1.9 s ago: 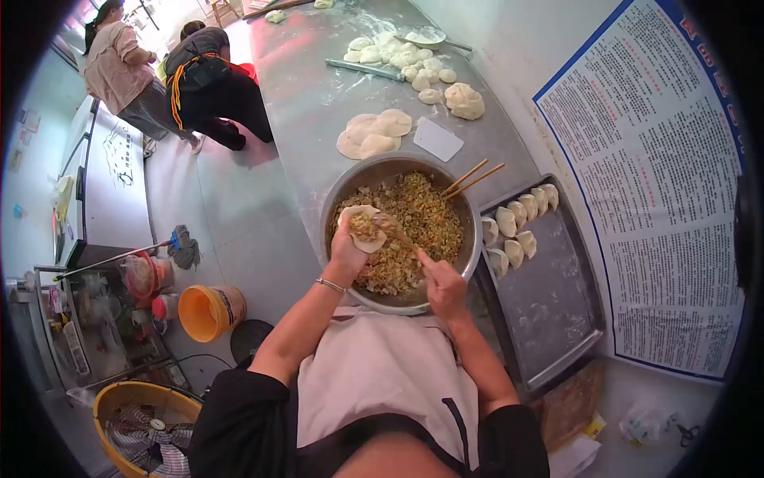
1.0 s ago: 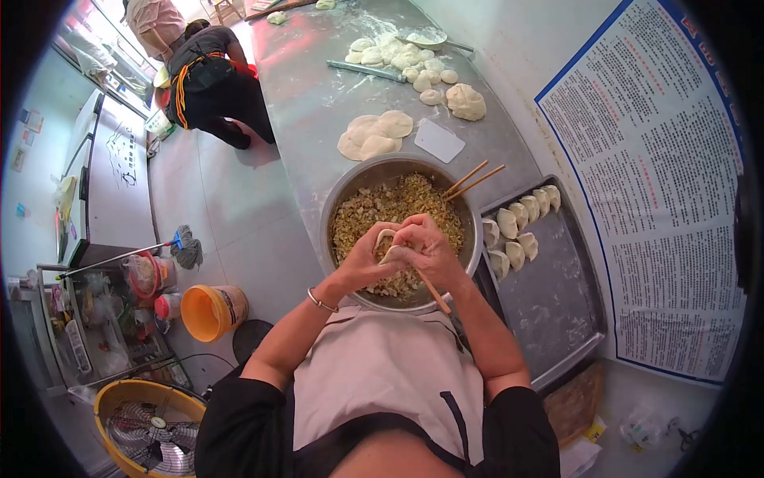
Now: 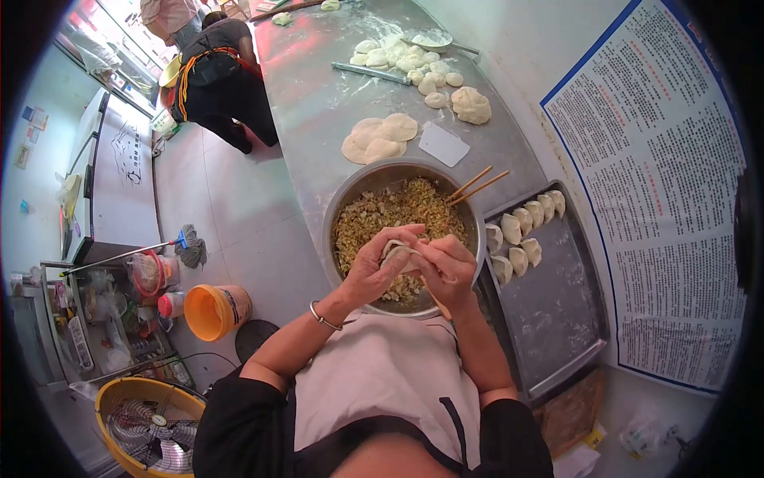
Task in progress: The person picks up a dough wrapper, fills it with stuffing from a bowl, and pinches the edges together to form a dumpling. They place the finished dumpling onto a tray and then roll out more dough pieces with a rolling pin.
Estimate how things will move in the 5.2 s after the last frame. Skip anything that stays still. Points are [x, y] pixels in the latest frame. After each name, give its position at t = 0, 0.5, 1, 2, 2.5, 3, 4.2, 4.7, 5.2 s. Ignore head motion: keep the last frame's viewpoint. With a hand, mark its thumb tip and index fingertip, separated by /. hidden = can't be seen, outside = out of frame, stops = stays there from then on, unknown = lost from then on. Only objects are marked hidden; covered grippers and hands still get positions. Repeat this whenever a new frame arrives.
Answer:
wooden spoon: [443, 310] [443, 310] [443, 310] [443, 310] [443, 310] [420, 271] [409, 270] [383, 260] [398, 242]
dumpling wrapper: [400, 255] [407, 257] [403, 258] [487, 265] [542, 239] stops
dumpling wrapper: [383, 151] [383, 151] [383, 151] [383, 151] [383, 151] [388, 149] [308, 256] [317, 245] [359, 237]
left hand: [407, 254]/[415, 238] [407, 247]/[421, 224] [396, 244]/[408, 230] [482, 253]/[482, 224] [366, 135]/[360, 121] [385, 156]/[385, 144] [301, 249]/[308, 237] [303, 233]/[313, 226] [335, 223]/[352, 213]
right hand: [414, 260]/[416, 241] [419, 252]/[409, 243] [409, 254]/[408, 233] [487, 261]/[492, 242] [541, 240]/[548, 233] [437, 291]/[444, 269] [421, 286]/[411, 269] [397, 277]/[388, 265] [416, 274]/[411, 252]

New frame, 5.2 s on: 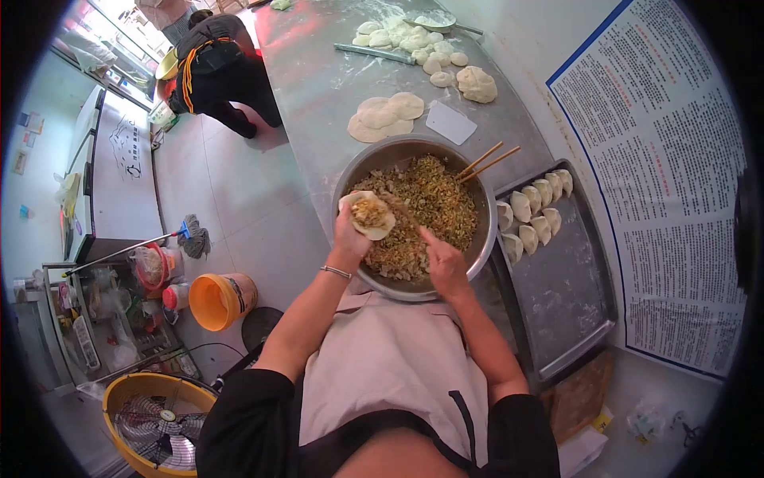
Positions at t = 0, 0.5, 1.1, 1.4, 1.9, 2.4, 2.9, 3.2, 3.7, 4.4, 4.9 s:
wooden spoon: [409, 219] [409, 230] [414, 224] [420, 241] hidden hidden hidden hidden hidden hidden hidden
dumpling wrapper: [369, 215] [347, 212] [380, 215] [376, 223] [395, 228] [405, 225] [410, 228] [410, 235] [413, 237] [422, 250] [418, 256]
left hand: [344, 201]/[361, 191] [322, 200]/[344, 192] [358, 197]/[383, 191] [352, 205]/[377, 201] [376, 207]/[402, 209] [411, 238]/[402, 210] [414, 242]/[411, 215] [413, 245]/[417, 219] [418, 246]/[421, 231] [422, 240]/[435, 214] [432, 256]/[441, 228]
right hand: [429, 251]/[423, 228] [429, 253]/[421, 238] [443, 257]/[430, 236] [449, 267]/[436, 252] [410, 245]/[409, 236] [427, 235]/[441, 205] [433, 237]/[437, 221] [430, 243]/[431, 227] [427, 248]/[430, 231] [429, 244]/[424, 232] [427, 249]/[422, 240]

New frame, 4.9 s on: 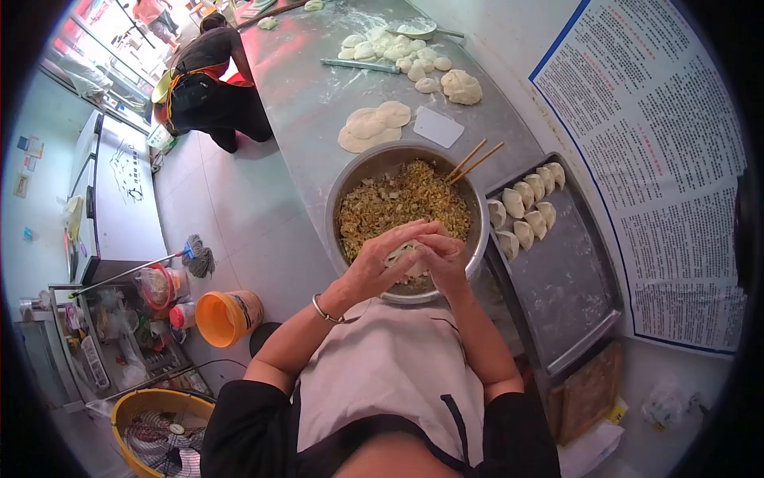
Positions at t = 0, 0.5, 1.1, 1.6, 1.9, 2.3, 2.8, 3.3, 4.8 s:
wooden spoon: hidden hidden hidden [434, 258] [434, 258] [432, 257] [424, 253] [392, 196] [421, 239]
dumpling wrapper: [406, 256] [410, 243] [448, 246] [565, 200] [556, 201] stops
dumpling wrapper: [394, 115] [394, 115] [394, 115] [394, 115] [394, 115] [394, 115] [402, 124] [304, 152] [362, 216]
left hand: [418, 254]/[426, 226] [393, 222]/[414, 215] [449, 224]/[451, 220] [401, 155]/[397, 141] [340, 134]/[339, 128] [384, 114]/[376, 109] [404, 120]/[396, 114] [295, 152]/[301, 131] [343, 202]/[362, 193]
right hand: [414, 249]/[409, 240] [427, 239]/[410, 218] [453, 237]/[452, 226] [561, 202]/[568, 194] [555, 202]/[562, 192] [458, 257]/[458, 237] [446, 259]/[443, 245] [421, 208]/[404, 191] [442, 263]/[433, 245]

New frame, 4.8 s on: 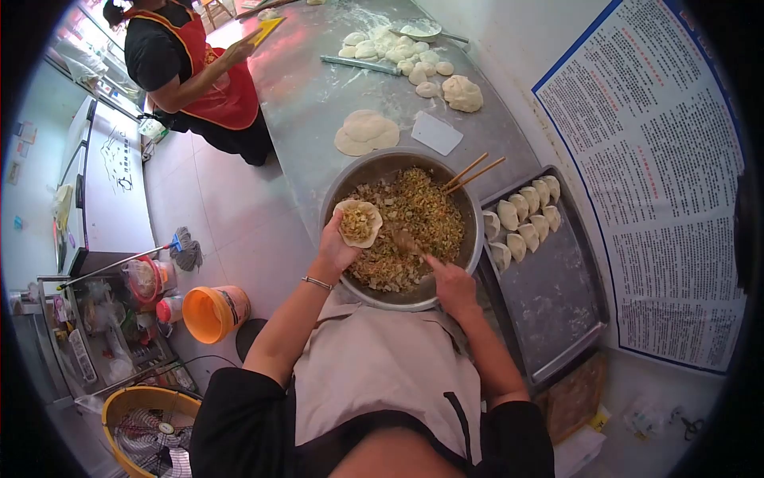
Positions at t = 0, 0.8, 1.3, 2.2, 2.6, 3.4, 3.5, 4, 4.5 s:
wooden spoon: [414, 247] hidden hidden hidden hidden hidden hidden hidden [431, 279]
dumpling wrapper: [357, 223] [382, 232] [389, 229] [391, 236] [391, 237] [387, 244] [386, 244] [387, 242] [393, 247]
left hand: [339, 208]/[358, 200] [389, 235]/[393, 225] [392, 246]/[383, 213] [397, 253]/[389, 218] [394, 255]/[386, 219] [401, 259]/[399, 232] [401, 259]/[398, 235] [398, 252]/[396, 224] [401, 257]/[402, 240]
right hand: [436, 275]/[427, 257] [391, 250]/[393, 240] [407, 251]/[416, 217] [407, 257]/[414, 240] [407, 254]/[418, 228] [407, 256]/[406, 242] stops

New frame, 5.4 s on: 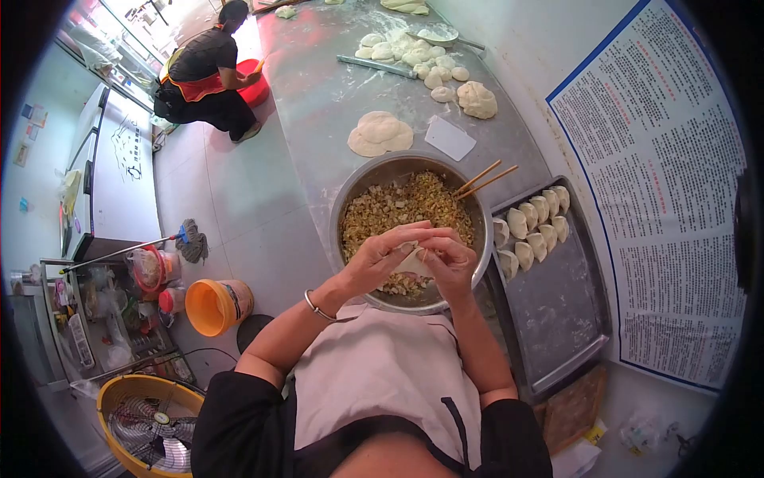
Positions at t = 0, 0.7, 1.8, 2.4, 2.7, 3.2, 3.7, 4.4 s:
wooden spoon: [438, 283] [438, 283] [438, 283] [438, 283] [438, 283] [424, 262] [407, 209] [397, 260]
dumpling wrapper: [412, 261] [410, 250] [485, 270] [510, 292] [519, 289] stops
dumpling wrapper: [378, 127] [378, 127] [378, 127] [378, 127] [378, 127] [381, 126] [355, 122] [311, 240]
left hand: [416, 252]/[428, 224] [394, 225]/[421, 226] [514, 237]/[516, 230] [403, 151]/[405, 147] [366, 127]/[363, 120] [378, 121]/[372, 116] [350, 117]/[355, 109] [293, 230]/[303, 222]
right hand: [420, 253]/[420, 246] [425, 257]/[426, 223] [500, 274]/[511, 249] [517, 290]/[527, 281] [523, 274]/[530, 265] [444, 283]/[446, 267] [437, 226]/[423, 208] [407, 268]/[399, 263]

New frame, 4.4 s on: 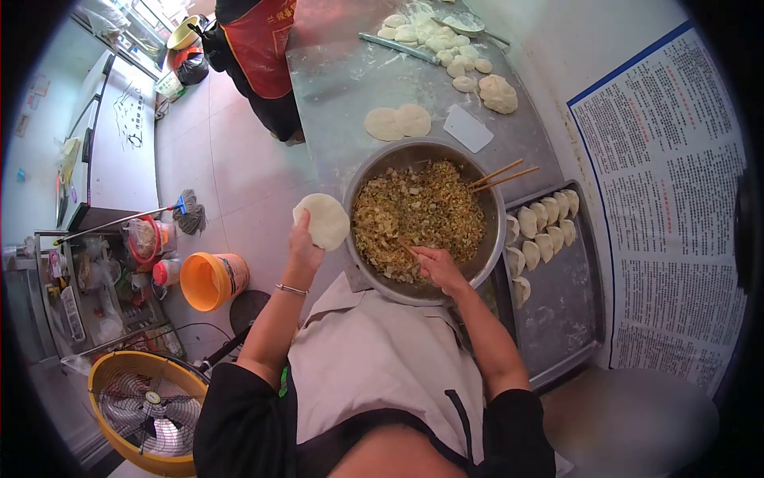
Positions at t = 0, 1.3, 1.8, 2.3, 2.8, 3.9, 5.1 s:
wooden spoon: [407, 247] hidden hidden hidden hidden hidden [476, 262]
dumpling wrapper: [322, 221] [407, 226] [428, 232] [429, 244] [438, 254] [448, 258] [534, 280]
left hand: [304, 209]/[314, 201] [384, 202]/[415, 202] [431, 251]/[427, 216] [435, 256]/[438, 231] [442, 260]/[454, 232] [454, 240]/[461, 239] [450, 153]/[451, 144]
right hand: [418, 257]/[410, 251] [426, 248]/[423, 239] [445, 238]/[456, 212] [447, 255]/[457, 235] [450, 264]/[456, 241] [462, 255]/[457, 238] [532, 280]/[545, 273]

